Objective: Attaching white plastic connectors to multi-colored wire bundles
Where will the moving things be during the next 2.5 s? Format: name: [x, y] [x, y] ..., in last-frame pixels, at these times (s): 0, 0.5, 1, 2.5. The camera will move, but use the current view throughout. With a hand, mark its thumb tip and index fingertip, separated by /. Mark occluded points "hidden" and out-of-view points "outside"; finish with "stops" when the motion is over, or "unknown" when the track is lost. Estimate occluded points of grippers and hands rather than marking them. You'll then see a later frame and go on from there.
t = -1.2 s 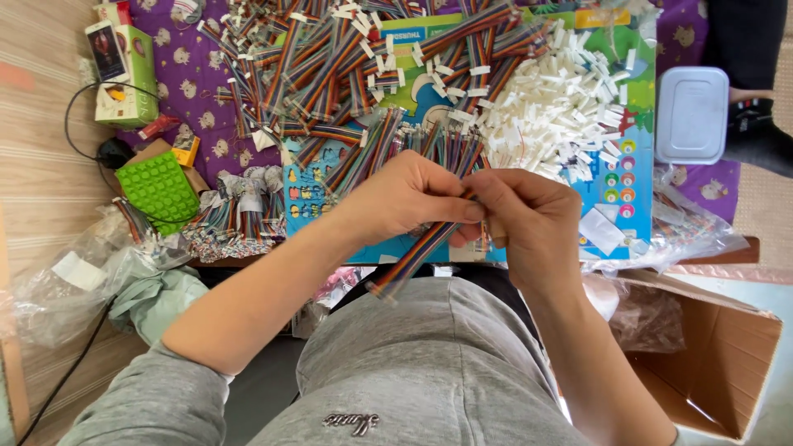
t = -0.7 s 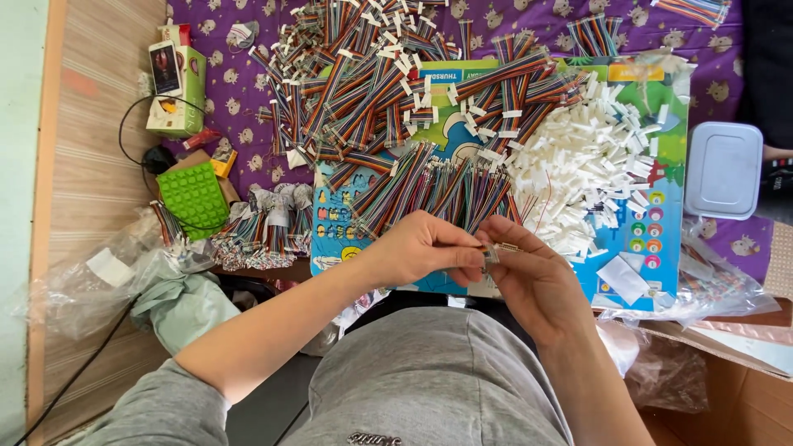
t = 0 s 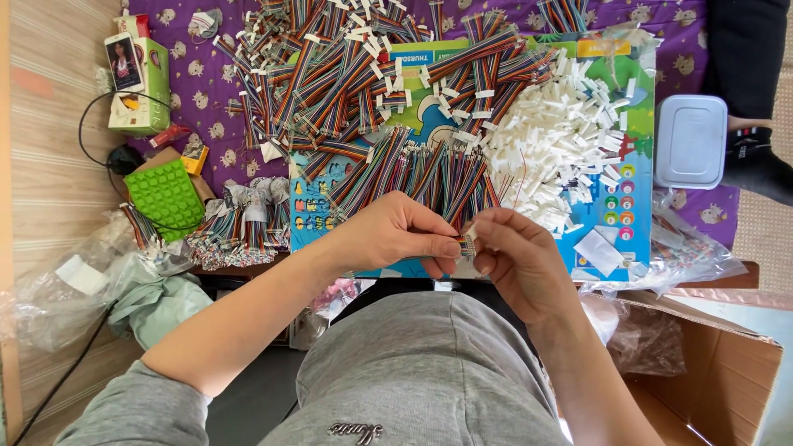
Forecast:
multi-colored ribbon wire: [446, 247] [437, 253] [402, 262] [410, 257]
white plastic connector: [470, 230] [471, 249] [477, 258] [465, 252]
left hand: [457, 253]/[462, 254] [464, 259]/[465, 261] [459, 269]/[462, 269] [457, 256]/[444, 268]
right hand: [482, 228]/[477, 221] [470, 258]/[464, 240] [486, 263]/[476, 244] [469, 251]/[466, 243]

